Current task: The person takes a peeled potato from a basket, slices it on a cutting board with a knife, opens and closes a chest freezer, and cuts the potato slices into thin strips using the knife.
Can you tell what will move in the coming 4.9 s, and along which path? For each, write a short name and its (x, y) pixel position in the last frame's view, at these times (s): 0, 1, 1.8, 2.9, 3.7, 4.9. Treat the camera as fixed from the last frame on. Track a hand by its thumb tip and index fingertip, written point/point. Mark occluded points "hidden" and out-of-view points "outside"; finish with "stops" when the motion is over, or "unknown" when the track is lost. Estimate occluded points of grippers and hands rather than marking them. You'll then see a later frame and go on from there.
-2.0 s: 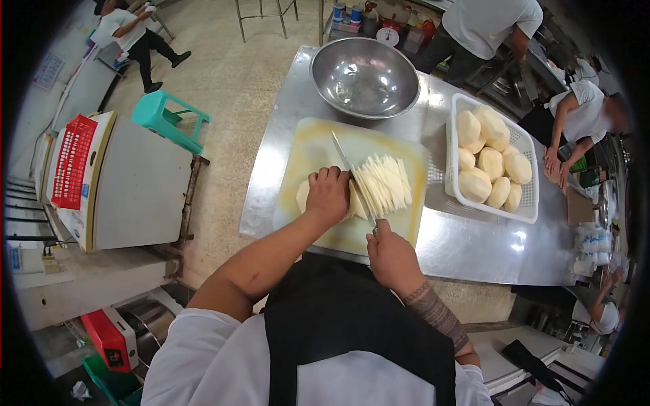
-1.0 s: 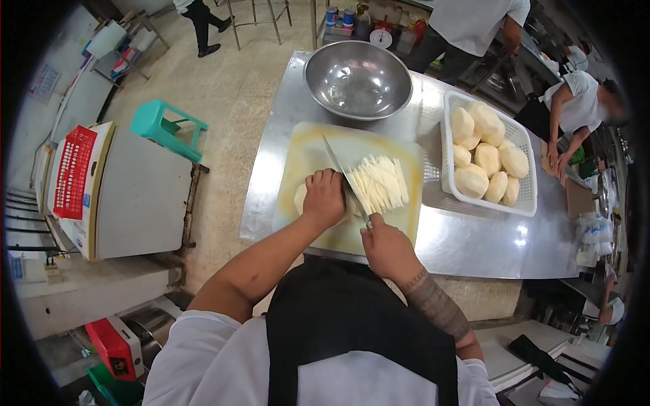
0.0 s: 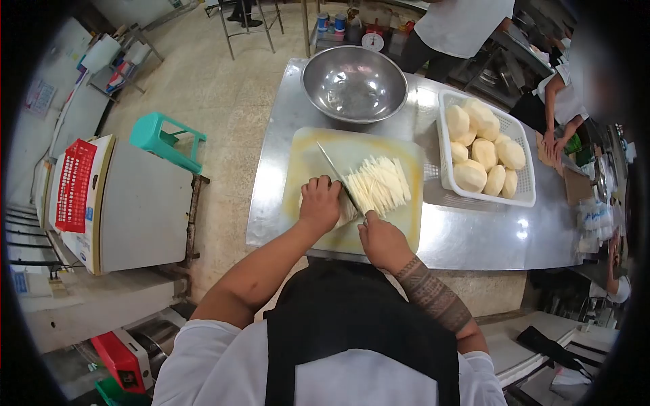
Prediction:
steel cleaver knife: (343, 183) (340, 189) (337, 192) (338, 195) (327, 194) (318, 194)
left hand: (334, 198)/(337, 187) (333, 197)/(332, 188) (330, 196)/(330, 186) (321, 201)/(321, 188) (319, 201)/(318, 188) (316, 205)/(315, 192)
right hand: (362, 229)/(370, 223) (357, 234)/(367, 230) (354, 233)/(364, 231) (349, 238)/(358, 236) (343, 239)/(354, 238) (334, 240)/(346, 238)

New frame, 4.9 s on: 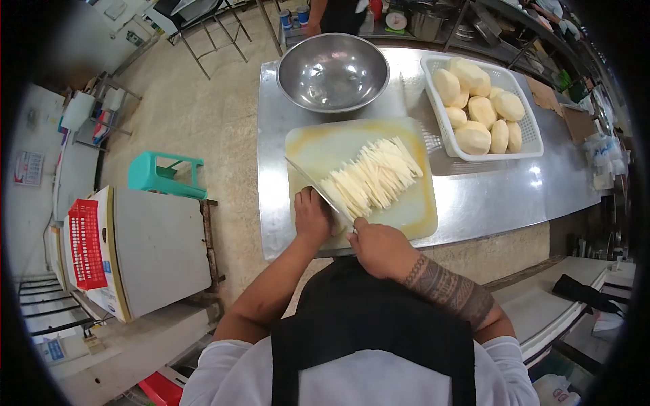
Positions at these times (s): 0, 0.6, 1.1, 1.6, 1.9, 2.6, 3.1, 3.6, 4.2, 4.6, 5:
steel cleaver knife: (323, 195) (337, 186) (367, 170) (355, 191) (380, 189) (441, 180) (426, 174) (435, 170) (431, 158) (334, 197) (319, 195)
pile of potato slices and strips: (366, 179) (368, 178) (353, 196) (353, 196) (353, 196) (378, 181) (378, 185) (366, 185) (360, 186) (368, 182) (365, 180)
left hand: (325, 205)/(320, 193) (320, 197)/(320, 193) (339, 176)/(334, 167) (374, 181)/(359, 170) (369, 147)/(358, 141) (365, 178)/(373, 172) (399, 168)/(393, 139) (312, 201)/(302, 191) (326, 226)/(312, 204) (327, 227)/(318, 200) (325, 225)/(318, 200)
right hand: (350, 239)/(362, 233) (365, 225)/(377, 223) (395, 218)/(407, 214) (372, 227)/(383, 224) (394, 235)/(406, 230) (442, 224)/(443, 230) (442, 215)/(451, 216) (455, 217)/(458, 215) (459, 217)/(457, 200) (371, 239)/(372, 221) (352, 241)/(358, 229)

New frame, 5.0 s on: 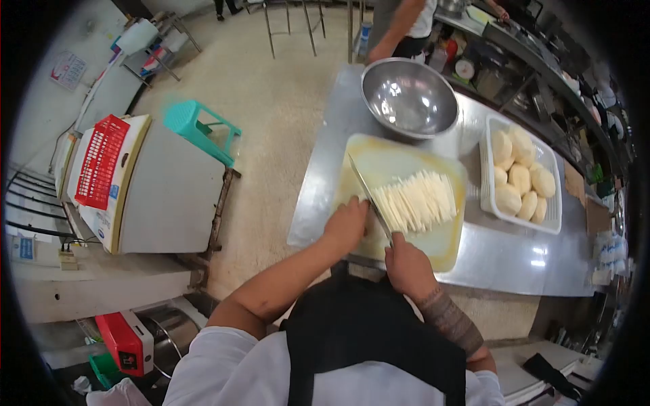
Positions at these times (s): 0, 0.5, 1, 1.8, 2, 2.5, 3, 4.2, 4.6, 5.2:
steel cleaver knife: (372, 201) (367, 200) (362, 200) (361, 205) stops
left hand: (360, 231)/(363, 205) (359, 231)/(359, 209) (355, 225)/(355, 211) (358, 227)/(355, 211) (359, 231)/(355, 208) (351, 227)/(352, 214) (348, 222)/(352, 216) (346, 220)/(351, 215) (349, 220)/(349, 218) (348, 218)/(345, 217)
right hand: (387, 252)/(395, 243) (384, 250)/(393, 245) (379, 252)/(388, 247) (376, 257)/(386, 251) (377, 256)/(386, 250) (375, 254)/(385, 250) stops

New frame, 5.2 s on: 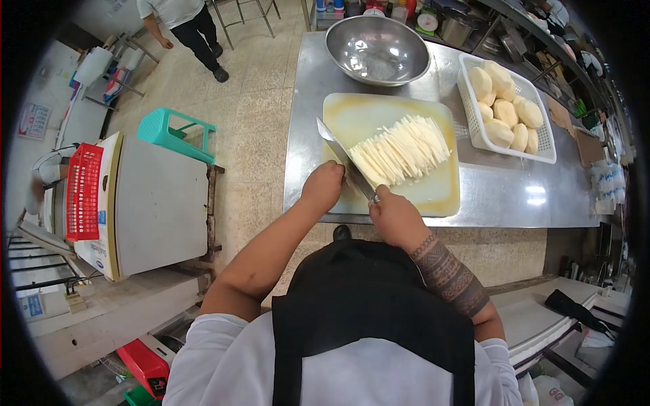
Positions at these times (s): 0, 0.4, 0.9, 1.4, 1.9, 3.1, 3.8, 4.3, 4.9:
steel cleaver knife: (348, 162) (343, 161) (410, 129) (399, 141) (393, 140) (361, 191) (373, 175) (392, 163) (416, 160)
pile of potato slices and strips: (397, 152) (397, 152) (399, 154) (399, 154) (399, 154) (411, 162) (411, 157) (412, 142) (411, 129)
left hand: (341, 178)/(337, 178) (340, 178)/(339, 175) (354, 182)/(346, 175) (383, 159)/(372, 149) (415, 156)/(403, 144) (452, 147)/(440, 140) (451, 162)/(432, 149) (438, 126)/(412, 135) (400, 91)/(389, 117)
right hand: (373, 206)/(382, 201) (369, 202)/(377, 198) (434, 184)/(439, 179) (428, 191)/(435, 183) (423, 196)/(429, 183) (380, 206)/(382, 206) (388, 197)/(395, 198) (423, 185)/(429, 185) (449, 150)/(450, 146)

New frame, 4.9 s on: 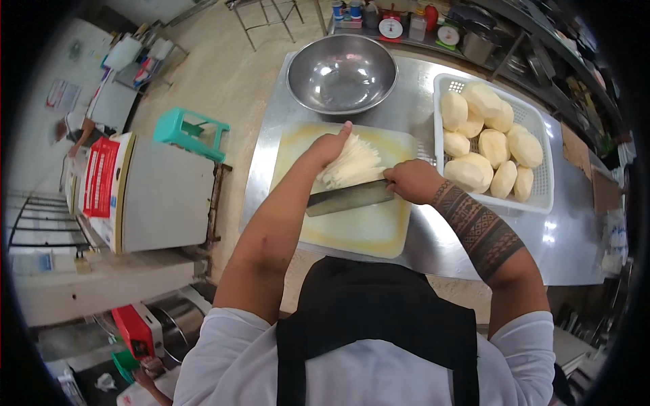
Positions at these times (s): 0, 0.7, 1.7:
steel cleaver knife: (349, 198) (402, 211) (353, 174)
pile of potato slices and strips: (351, 164) (348, 174) (346, 182)
left hand: (347, 122)/(345, 146) (363, 142)/(350, 145) (329, 203)/(320, 148)
right hand: (391, 190)/(396, 184) (437, 265)/(443, 263) (369, 234)/(375, 212)

